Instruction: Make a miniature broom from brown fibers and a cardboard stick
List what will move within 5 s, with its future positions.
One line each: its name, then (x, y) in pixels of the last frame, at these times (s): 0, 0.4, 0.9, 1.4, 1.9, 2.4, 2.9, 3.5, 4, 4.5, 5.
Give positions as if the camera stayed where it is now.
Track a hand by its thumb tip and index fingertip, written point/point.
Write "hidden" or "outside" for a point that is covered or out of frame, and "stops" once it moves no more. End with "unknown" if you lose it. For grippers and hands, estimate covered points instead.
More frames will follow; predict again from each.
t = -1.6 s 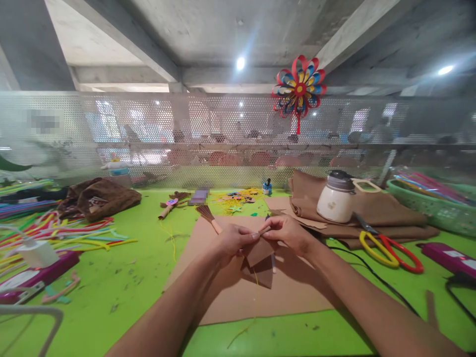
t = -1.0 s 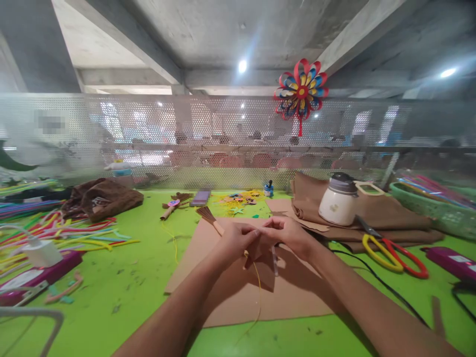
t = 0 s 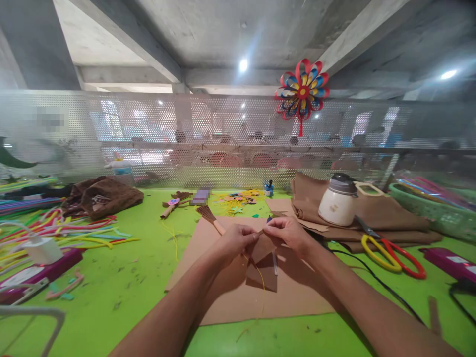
small brown paper piece: (262, 245) (263, 245) (265, 248) (267, 239) (267, 243) (268, 240) (267, 240) (266, 235) (260, 250) (259, 238) (259, 240)
left hand: (263, 237)/(256, 247) (261, 244)/(262, 244) (267, 240)/(258, 242) (262, 239)/(258, 243) (263, 235)/(258, 239) (263, 235)/(256, 240) (262, 234)/(258, 242) (260, 237)/(266, 237) (258, 223)/(258, 233) (256, 231)/(257, 230) (255, 229)/(258, 234)
right hand: (263, 229)/(267, 236) (265, 228)/(269, 235) (260, 233)/(266, 236) (274, 214)/(275, 221) (267, 224)/(275, 233) (268, 221)/(270, 228) (268, 220)/(270, 228) (270, 235)/(259, 227) (261, 240)/(263, 251) (265, 232)/(259, 227) (265, 235)/(258, 229)

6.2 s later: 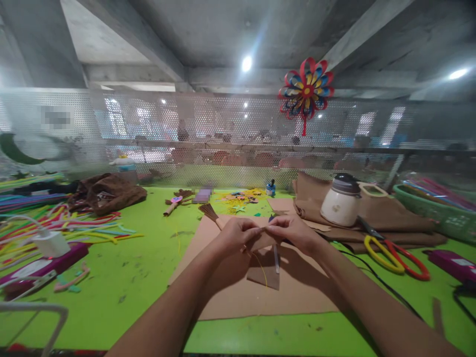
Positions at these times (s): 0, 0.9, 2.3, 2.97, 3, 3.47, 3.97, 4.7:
small brown paper piece: (262, 239) (261, 238) (263, 236) (260, 234) (260, 234) (259, 232) (256, 228) (255, 235)
left hand: (264, 231)/(257, 244) (260, 234)/(257, 245) (260, 229)/(253, 239) (251, 233)/(253, 231) (251, 233)/(252, 231) (253, 220)/(256, 225) (255, 216)/(257, 224) (255, 223)/(248, 240)
right hand: (266, 229)/(271, 238) (265, 230)/(266, 236) (267, 227)/(272, 234) (269, 225)/(272, 233) (268, 225)/(271, 233) (267, 225)/(269, 232) (265, 227)/(258, 222) (263, 227)/(253, 225)

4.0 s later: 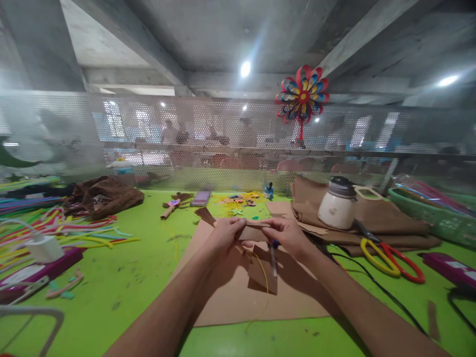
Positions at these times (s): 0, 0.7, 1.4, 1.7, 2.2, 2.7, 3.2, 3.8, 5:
small brown paper piece: (254, 232) (253, 238) (251, 240) (254, 241) (254, 243) (256, 246) (256, 246) (255, 249) (264, 247)
left hand: (253, 220)/(254, 228) (253, 226)/(246, 244) (260, 232)/(249, 244) (261, 233)/(249, 245) (261, 232)/(256, 243) (263, 236)/(258, 242) (262, 236)/(257, 244) (262, 238)/(258, 242) (261, 238)/(261, 244)
right hand: (262, 230)/(256, 226) (261, 231)/(251, 229) (259, 238)/(253, 234) (259, 231)/(256, 234) (259, 232)/(257, 236) (262, 234)/(259, 238) (261, 234)/(264, 239) (257, 234)/(261, 237) (261, 233)/(268, 238)

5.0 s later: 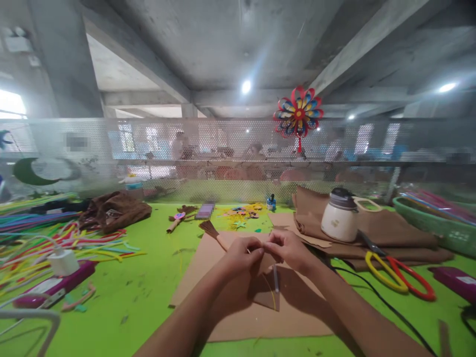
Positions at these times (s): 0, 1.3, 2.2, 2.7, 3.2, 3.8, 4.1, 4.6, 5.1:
small brown paper piece: (266, 260) (265, 249) (261, 253) (261, 259) stops
left hand: (263, 251)/(263, 257) (262, 247)/(257, 256) (245, 224)/(254, 236) (257, 251)/(257, 253) (255, 252)/(255, 249) (263, 251)/(256, 263) (263, 253)/(262, 261) (263, 251)/(257, 264) (261, 251)/(261, 259)
right hand: (263, 245)/(270, 251) (273, 230)/(267, 230) (265, 249)/(269, 250) (266, 253)/(266, 254) (268, 249)/(263, 246) (266, 249)/(262, 249) (270, 253)/(260, 242) (265, 244)/(272, 256) (264, 251)/(263, 254)

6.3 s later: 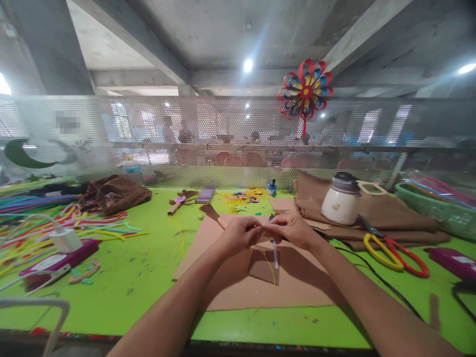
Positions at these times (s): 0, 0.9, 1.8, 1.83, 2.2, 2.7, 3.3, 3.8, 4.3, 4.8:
small brown paper piece: (264, 235) (262, 231) (262, 233) (263, 233) (264, 229) (266, 237) (262, 235) (258, 236) (253, 237) (255, 239)
left hand: (261, 230)/(260, 238) (257, 228)/(257, 235) (255, 231)/(253, 236) (255, 230)/(254, 235) (261, 228)/(262, 232) (250, 209)/(254, 220) (254, 225)/(251, 232) (254, 232)/(256, 232) (250, 223)/(250, 233) (259, 232)/(253, 243)
right hand: (265, 228)/(267, 237) (267, 223)/(269, 229) (267, 225)/(270, 232) (268, 225)/(270, 231) (271, 229)/(260, 219) (263, 231)/(265, 241) (264, 229)/(260, 233) (266, 234)/(256, 232) stops

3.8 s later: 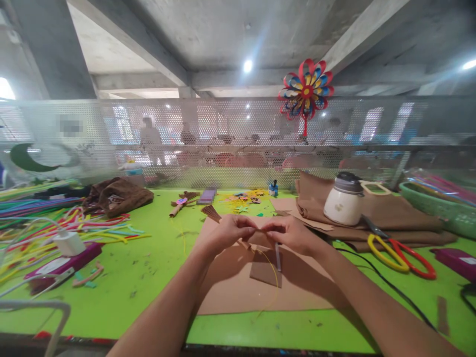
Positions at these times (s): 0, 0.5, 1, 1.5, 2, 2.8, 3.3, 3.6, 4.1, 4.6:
small brown paper piece: (260, 238) (255, 239) (256, 241) (257, 244) (260, 241) (259, 234) (259, 229) (260, 229) (260, 228) (261, 233)
left hand: (256, 234)/(257, 234) (251, 225)/(252, 235) (260, 234)/(255, 245) (261, 236)/(259, 247) (261, 234)/(258, 246) (260, 231)/(260, 236) (262, 228)/(262, 232) (261, 228)/(258, 234) (259, 228)/(258, 232) (260, 234)/(264, 235)
right hand: (268, 236)/(258, 234) (263, 238)/(252, 239) (263, 236)/(255, 237) (262, 238)/(256, 243) (264, 236)/(255, 236) (265, 232)/(258, 229) (266, 225)/(265, 225) (266, 225)/(265, 225) (268, 224)/(264, 226) (267, 228)/(267, 232)

